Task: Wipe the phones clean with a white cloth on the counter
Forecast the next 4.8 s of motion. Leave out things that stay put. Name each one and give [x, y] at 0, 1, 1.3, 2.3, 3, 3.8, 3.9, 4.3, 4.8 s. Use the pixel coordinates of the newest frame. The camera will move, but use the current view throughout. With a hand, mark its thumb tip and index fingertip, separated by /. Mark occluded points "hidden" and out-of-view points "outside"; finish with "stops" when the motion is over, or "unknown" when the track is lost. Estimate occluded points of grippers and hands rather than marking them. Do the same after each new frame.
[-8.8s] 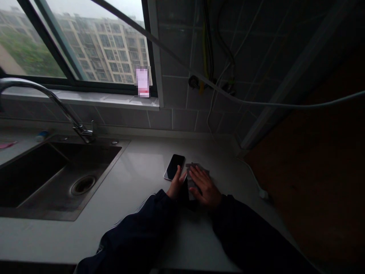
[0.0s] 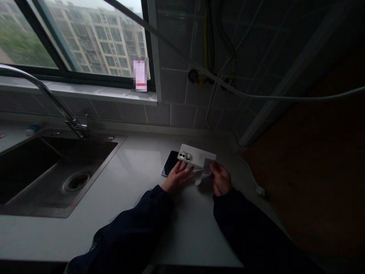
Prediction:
white-backed smartphone: [197, 158] [185, 171] [190, 179] [186, 177] [189, 183] [188, 178] [187, 176] [186, 171] [187, 175]
white cloth: [202, 172] [211, 167] [200, 179] [194, 173] [196, 168] [195, 170] [193, 172] [187, 185] [191, 174]
left hand: [188, 170]/[186, 159] [184, 171]/[192, 163] [185, 166]/[202, 178] [180, 163]/[198, 173] [187, 167]/[198, 190] [183, 164]/[199, 173] [181, 162]/[198, 171] [178, 163]/[196, 173] [183, 162]/[197, 170]
right hand: [209, 164]/[210, 163] [218, 159]/[215, 161] [197, 178]/[193, 170] [187, 191]/[185, 170] [194, 179]/[196, 160] [189, 192]/[184, 171] [189, 196]/[182, 176] [188, 205]/[180, 186] [188, 195]/[185, 171]

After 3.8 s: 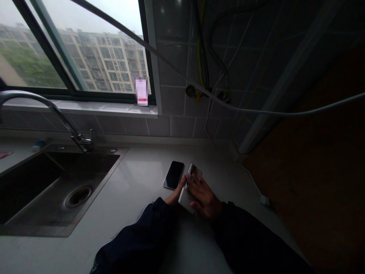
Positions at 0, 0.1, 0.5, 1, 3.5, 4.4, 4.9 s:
white-backed smartphone: [190, 189] [189, 186] [188, 181] [189, 183] [192, 187] [201, 183] [203, 182]
white cloth: [196, 180] [195, 182] [189, 196] [193, 184] [195, 178] [209, 185] [212, 181]
left hand: [185, 175]/[201, 182] [183, 172]/[200, 181] [179, 173]/[198, 183] [184, 173]/[199, 179] [191, 182]/[201, 183] [198, 189]/[195, 178] [190, 179]/[187, 168]
right hand: [191, 203]/[186, 182] [192, 208]/[184, 187] [191, 217]/[183, 198] [191, 207]/[187, 182] [196, 192]/[190, 179] [202, 177]/[202, 181] [205, 176]/[204, 178]

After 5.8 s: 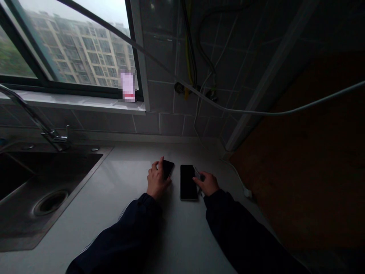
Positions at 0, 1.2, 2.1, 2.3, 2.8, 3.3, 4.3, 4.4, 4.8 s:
black-screen smartphone with silver rim: [166, 170] [166, 174] [176, 182] [181, 188] [174, 191] [179, 192] [174, 190] [175, 191] [173, 188]
white cloth: [199, 180] [199, 180] [194, 170] [193, 167] [181, 177] [185, 171] [181, 178] [181, 176] [178, 183]
left hand: [168, 177]/[162, 157] [173, 178]/[159, 159] [169, 171]/[179, 168] [174, 174]/[184, 171] [172, 172]/[183, 173] [177, 175]/[187, 175] [167, 167]/[179, 165] stops
right hand: [193, 178]/[196, 175] [201, 168]/[198, 168] [201, 167]/[200, 162] [195, 173]/[194, 164] [177, 197]/[175, 177] [183, 186]/[184, 168] [173, 205]/[170, 184] [176, 196]/[175, 177] [172, 213]/[168, 189]

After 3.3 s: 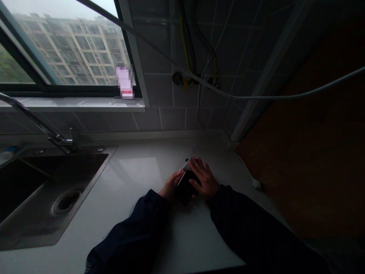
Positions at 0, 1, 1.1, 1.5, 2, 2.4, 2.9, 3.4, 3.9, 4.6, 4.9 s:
black-screen smartphone with silver rim: [185, 186] [180, 184] [181, 185] [179, 182] [182, 184] [179, 176] [181, 183] stops
white cloth: [189, 165] [186, 172] [186, 170] [184, 177] [186, 169] [185, 177] [185, 168] stops
left hand: [182, 169]/[193, 169] [171, 162]/[183, 160] [174, 163]/[185, 160] [173, 163]/[183, 160] [175, 163]/[186, 160] [170, 162]/[178, 158] [174, 163]/[182, 158] [174, 163]/[182, 159] [173, 162]/[182, 158] [176, 164]/[190, 162] [178, 165]/[192, 165]
right hand: [189, 180]/[188, 162] [180, 199]/[176, 179] [183, 190]/[180, 171] [180, 206]/[175, 184] [186, 185]/[186, 168] [184, 195]/[179, 187] [185, 186]/[185, 168] [185, 186]/[181, 173] [186, 183]/[183, 169] [185, 185]/[184, 166] [184, 186]/[184, 166]

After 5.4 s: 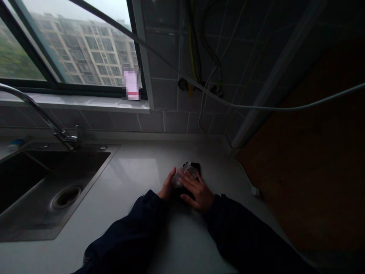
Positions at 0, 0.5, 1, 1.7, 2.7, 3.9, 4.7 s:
right hand: [181, 195]/[178, 177] [181, 195]/[179, 175] [184, 188]/[183, 172] [182, 195]/[177, 181] [180, 200]/[178, 180] [179, 198]/[178, 177] [176, 208]/[173, 188]

